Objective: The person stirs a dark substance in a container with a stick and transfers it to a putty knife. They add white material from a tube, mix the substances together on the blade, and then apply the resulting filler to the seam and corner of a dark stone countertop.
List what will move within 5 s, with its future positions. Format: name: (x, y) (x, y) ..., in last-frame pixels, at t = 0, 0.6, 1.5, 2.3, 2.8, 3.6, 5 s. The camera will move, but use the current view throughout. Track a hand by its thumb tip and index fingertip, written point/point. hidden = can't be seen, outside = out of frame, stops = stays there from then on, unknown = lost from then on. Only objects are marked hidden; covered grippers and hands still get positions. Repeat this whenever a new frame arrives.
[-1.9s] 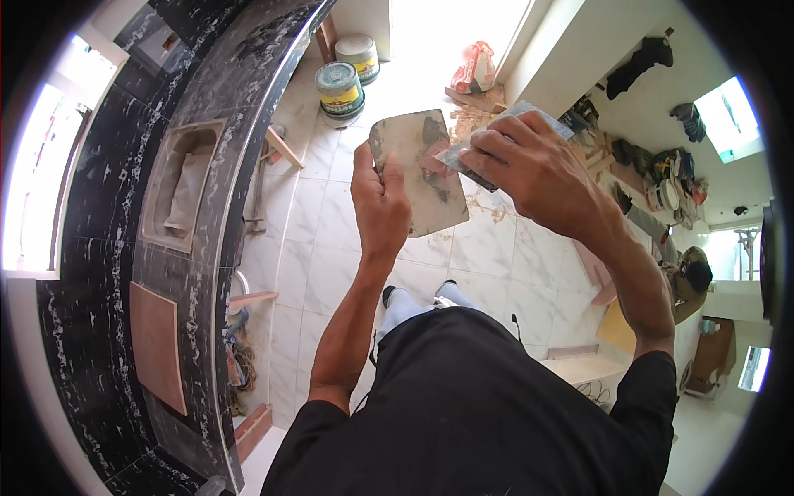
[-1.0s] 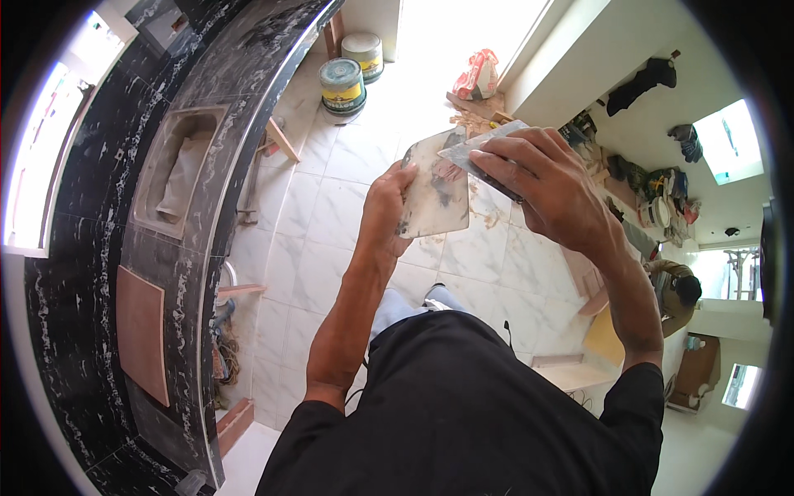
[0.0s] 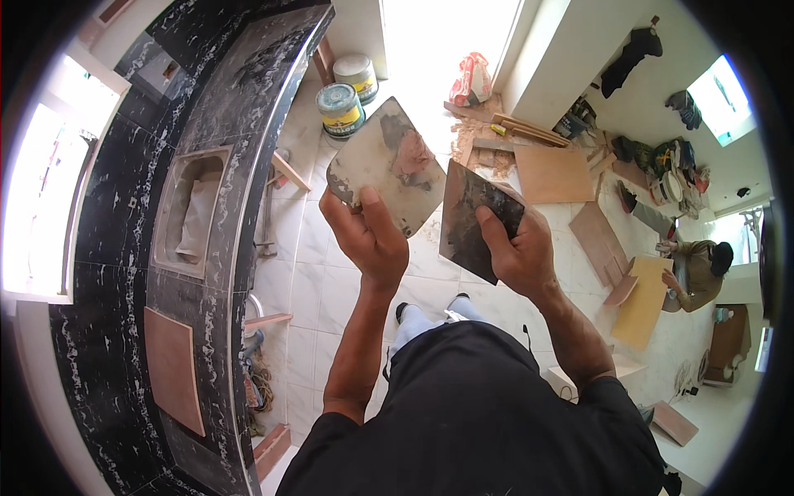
cream-stained putty blade: (386, 170) (402, 180) (393, 193) (352, 160) (356, 86) (339, 14) outside
dark metal putty blade: (479, 222) (446, 195) (450, 176) (400, 147) (390, 49) (385, 4) outside
left hand: (364, 190)/(343, 171) (390, 195)/(368, 173) (363, 183)/(366, 175) (331, 148)/(331, 140) (333, 78)/(337, 78) (327, 10)/(332, 10) outside
right hand: (485, 213)/(480, 193) (458, 208)/(442, 178) (454, 204)/(431, 180) (413, 158)/(387, 141) (394, 68)/(378, 61) (396, 10)/(376, 5) outside

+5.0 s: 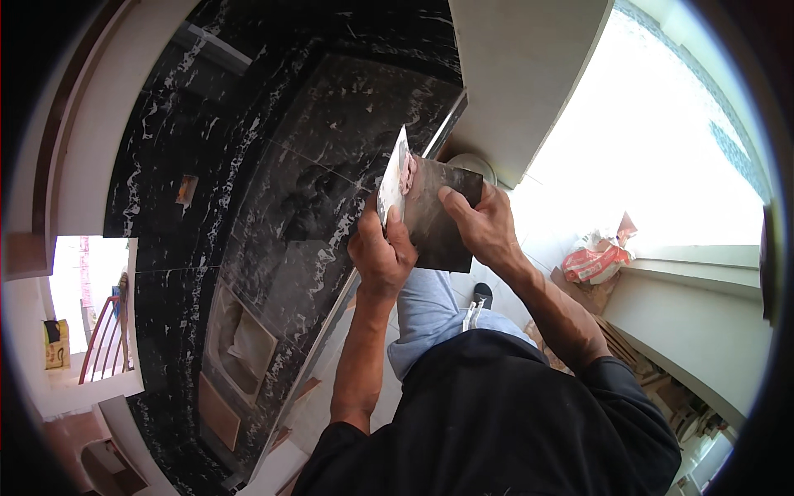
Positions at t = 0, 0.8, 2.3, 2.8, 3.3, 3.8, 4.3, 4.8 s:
cream-stained putty blade: (393, 180) (371, 193) (407, 223) (391, 239) (404, 245) (403, 247) (408, 225) (403, 245)
dark metal putty blade: (442, 216) (420, 215) (462, 246) (484, 222) (466, 279) (483, 245) (460, 266) (501, 222)
left hand: (395, 209)/(375, 189) (378, 219)/(357, 198) (403, 257)/(382, 237) (364, 256)/(354, 232) (382, 222)/(398, 207) (384, 228)/(384, 209) (402, 252)/(372, 227) (376, 236)/(366, 216)
right hand: (445, 190)/(443, 201) (418, 191)/(415, 193) (471, 219)/(460, 214) (499, 190)/(483, 186) (465, 242)/(437, 237) (491, 211)/(473, 206) (471, 246)/(463, 250) (508, 213)/(493, 209)

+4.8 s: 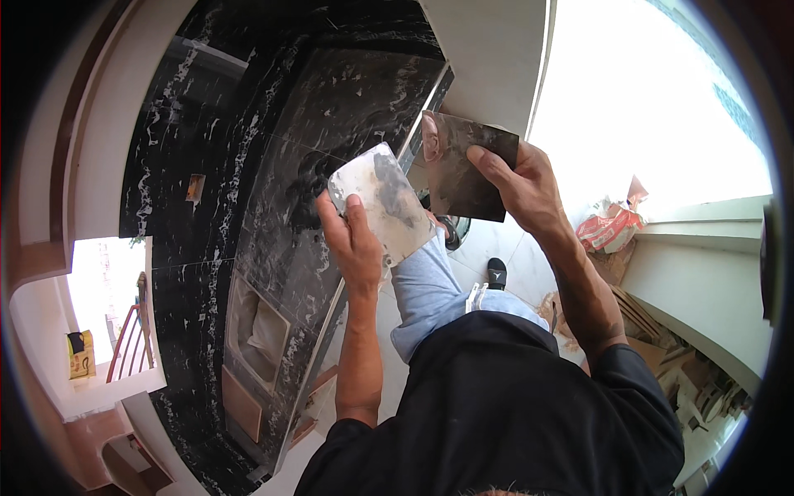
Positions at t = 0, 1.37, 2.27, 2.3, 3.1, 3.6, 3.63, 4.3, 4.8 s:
cream-stained putty blade: (381, 203) (357, 171) (316, 74) (309, 67) (225, 22) (120, 56) (119, 55) hidden hidden
dark metal putty blade: (468, 166) (454, 147) (383, 60) (377, 54) outside outside outside hidden hidden
left hand: (353, 196)/(344, 179) (328, 162)/(328, 150) (297, 66)/(301, 62) (290, 59)/(295, 56) (218, 13)/(235, 7) (109, 52)/(119, 46) (107, 53)/(116, 47) unknown
right hand: (471, 154)/(460, 155) (464, 136)/(449, 131) (388, 63)/(379, 52) (382, 51)/(376, 45) (235, 13)/outside outside outside unknown

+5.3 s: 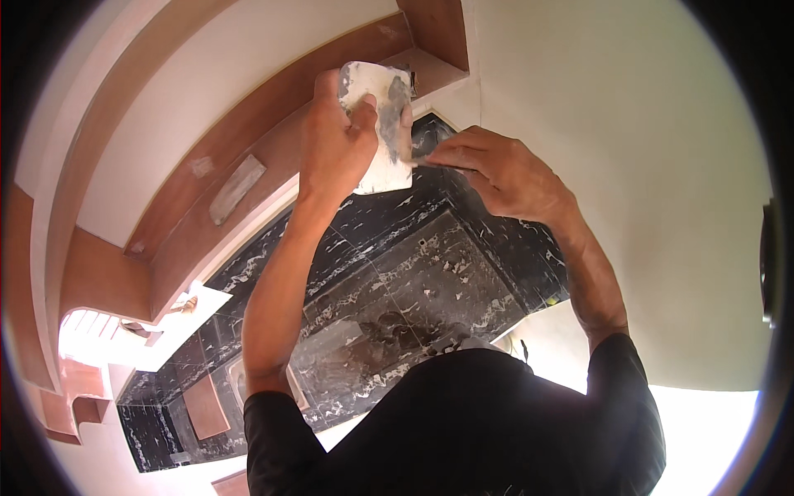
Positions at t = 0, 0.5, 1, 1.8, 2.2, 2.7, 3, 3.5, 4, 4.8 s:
cream-stained putty blade: (380, 126) (322, 136) stops
dark metal putty blade: (444, 164) (481, 83) (482, 20) (478, 18) (468, 35) (480, 26) (480, 26) (470, 34) (461, 15) (467, 6)
left hand: (370, 97)/(352, 75) (308, 117)/(306, 104) (303, 121)/(298, 110) stops
right hand: (474, 168)/(441, 147) (488, 73)/(488, 64) (486, 29)/(489, 23) (470, 30)/(476, 20) (470, 45)/(473, 27) (482, 37)/(485, 23) (477, 39)/(484, 22) (466, 46)/(471, 24) (449, 35)/(462, 14) (455, 20)/(471, 3)

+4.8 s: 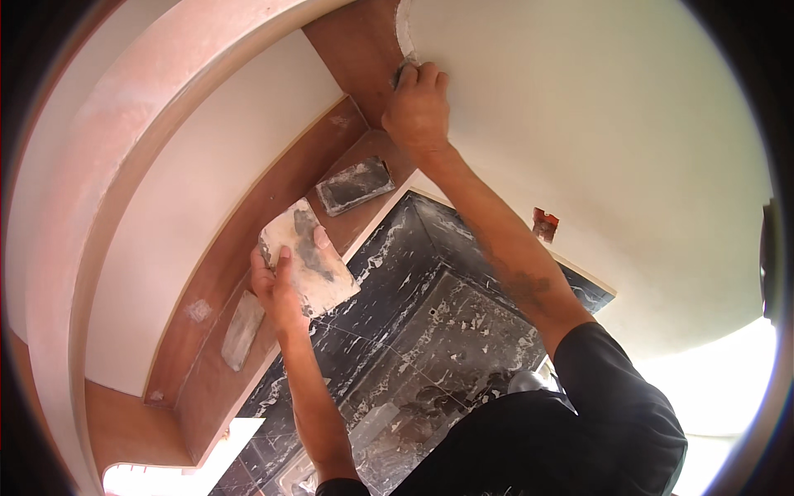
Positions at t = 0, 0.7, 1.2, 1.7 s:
cream-stained putty blade: (308, 259) (307, 256) (316, 238) (318, 239)
dark metal putty blade: (403, 71) (405, 65) (397, 196) (379, 218)
left hand: (284, 247)/(276, 235) (284, 247)/(276, 234) (286, 219)/(284, 209) (291, 216)/(268, 192)
right hand: (396, 91)/(406, 66) (400, 91)/(403, 74) (409, 193)/(382, 182) (424, 217)/(368, 214)

